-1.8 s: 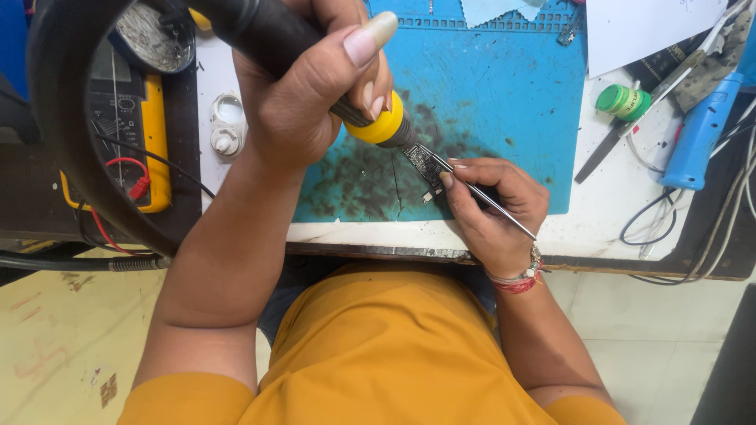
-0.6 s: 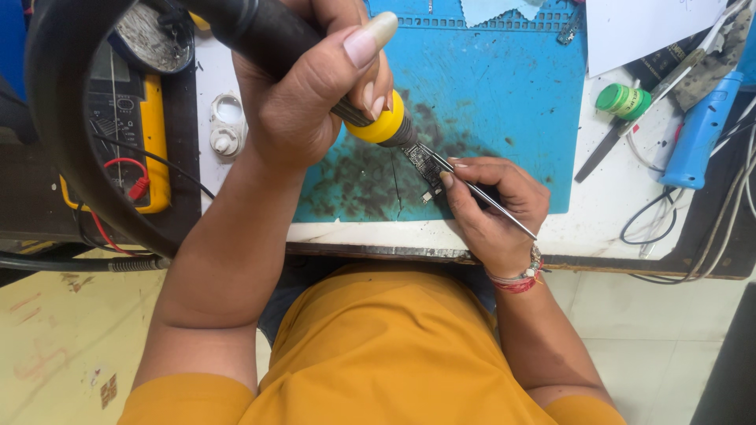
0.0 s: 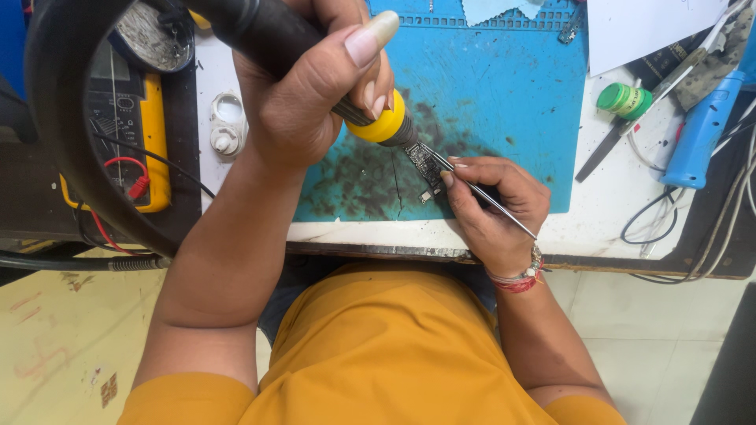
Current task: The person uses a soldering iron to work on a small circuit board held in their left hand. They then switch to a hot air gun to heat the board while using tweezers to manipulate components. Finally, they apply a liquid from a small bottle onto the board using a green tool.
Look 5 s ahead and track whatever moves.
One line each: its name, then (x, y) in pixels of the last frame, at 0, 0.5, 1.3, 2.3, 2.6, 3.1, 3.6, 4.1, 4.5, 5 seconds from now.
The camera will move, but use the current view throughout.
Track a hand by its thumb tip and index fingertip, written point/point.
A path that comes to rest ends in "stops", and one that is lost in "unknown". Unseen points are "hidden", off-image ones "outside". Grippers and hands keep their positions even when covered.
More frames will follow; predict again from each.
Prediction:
black and yellow hot air gun: (338, 92) (337, 91) (338, 93) (338, 91) (338, 91) (340, 91) (338, 91) (337, 90) (339, 100) (326, 35)
metal tweezers: (477, 190) (478, 189) (478, 190) (477, 190) (477, 190) (477, 190) (477, 189) (477, 188) (480, 189) (494, 179)
left hand: (367, 34)/(352, 78) (370, 33)/(349, 77) (369, 33)/(352, 77) (369, 32)/(353, 76) (370, 34)/(353, 78) (370, 35)/(353, 79) (372, 32)/(351, 80) (371, 29)/(355, 77) (375, 45)/(350, 84) (384, 39)/(360, 72)
right hand: (449, 174)/(459, 168) (448, 172)/(459, 166) (451, 172)/(461, 166) (449, 173)/(461, 169) (450, 173)/(461, 169) (449, 173)/(460, 169) (449, 172)/(459, 168) (450, 171)/(458, 165) (451, 172)/(462, 166) (470, 162)/(483, 151)

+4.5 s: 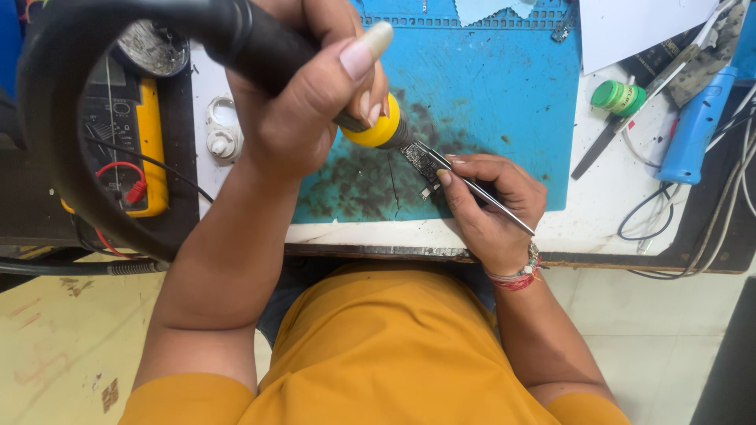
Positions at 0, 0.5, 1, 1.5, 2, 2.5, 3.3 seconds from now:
black and yellow hot air gun: (331, 100) (316, 36) (398, 57) (392, 66) (395, 63) (395, 71) (372, 67)
metal tweezers: (475, 188) (489, 177) (488, 175) (477, 186) (477, 184) (482, 185) (517, 192)
left hand: (365, 45)/(341, 84) (374, 39)/(351, 72) (424, 27)/(423, 36) outside/(455, 36) outside/(448, 44) (469, 0)/(459, 35) (436, 4)/(435, 28)
right hand: (446, 171)/(457, 165) (465, 161)/(478, 150) (462, 163)/(474, 150) (452, 172)/(461, 163) (452, 167)/(461, 161) (454, 168)/(464, 162) (501, 182)/(500, 179)

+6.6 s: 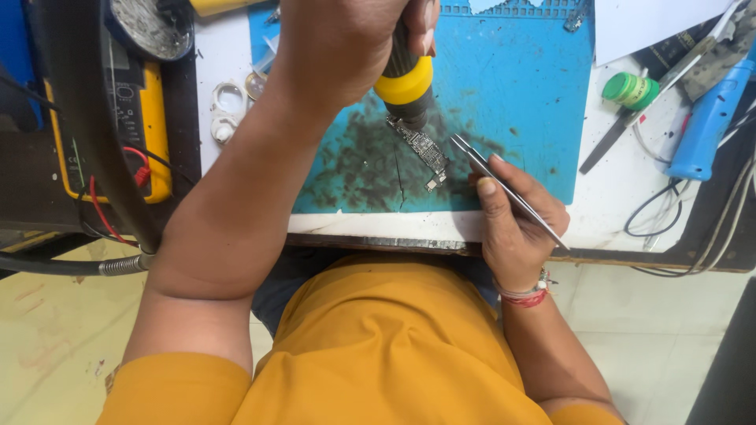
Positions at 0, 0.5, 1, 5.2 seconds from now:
metal tweezers: (509, 192) (495, 183) (490, 178) (485, 176)
right hand: (484, 182)/(494, 158) (465, 168)/(473, 154) (461, 163)/(469, 150) (456, 160)/(465, 149)

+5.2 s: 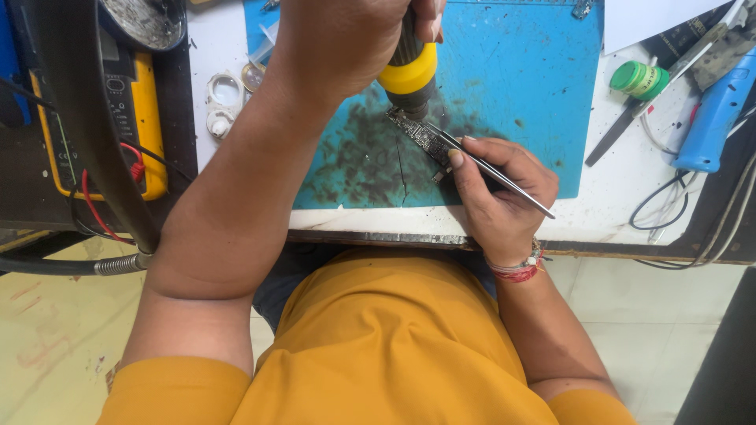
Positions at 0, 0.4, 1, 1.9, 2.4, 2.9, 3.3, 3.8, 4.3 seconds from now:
metal tweezers: (489, 170) (502, 171) (495, 178) (473, 172) (516, 173) (466, 174) (462, 173) (462, 173) (492, 161)
small circuit board: (423, 138) (423, 138) (423, 138) (423, 138) (398, 136) (377, 133) (383, 131) stops
right hand: (459, 153)/(469, 142) (472, 150)/(483, 141) (463, 160)/(473, 151) (449, 159)/(455, 141) (483, 161)/(490, 135) (438, 161)/(445, 145) (434, 161)/(443, 146) (436, 161)/(444, 147) (468, 150)/(479, 132)

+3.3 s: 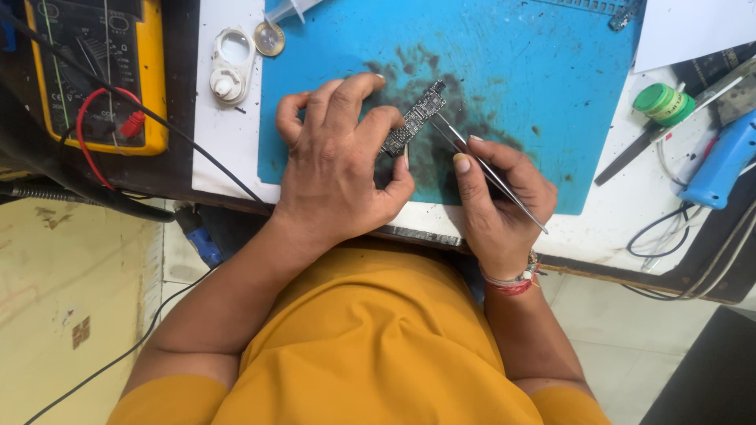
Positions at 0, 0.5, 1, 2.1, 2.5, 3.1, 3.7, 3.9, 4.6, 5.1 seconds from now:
metal tweezers: (490, 174) (490, 174) (522, 165) (525, 165) (545, 159) (544, 159) (508, 167) (511, 168) (543, 163) (540, 162)
small circuit board: (415, 119) (417, 119) (418, 117) (419, 115) (418, 115) (417, 114) (416, 112) (425, 101) (436, 98) (435, 97)
left hand: (403, 161)/(394, 122) (405, 161)/(395, 122) (400, 157)/(395, 120) (399, 156)/(396, 119) (401, 154)/(394, 117) (402, 150)/(391, 117) (400, 148)/(389, 115) (409, 141)/(397, 108) (421, 141)/(412, 107) (421, 141)/(412, 107)
right hand: (463, 157)/(474, 143) (465, 158)/(475, 144) (498, 150)/(512, 133) (497, 144)/(508, 131) (518, 138)/(530, 125) (518, 138)/(532, 125) (484, 145)/(495, 132) (489, 145)/(498, 136) (517, 141)/(526, 132) (515, 140)/(523, 131)

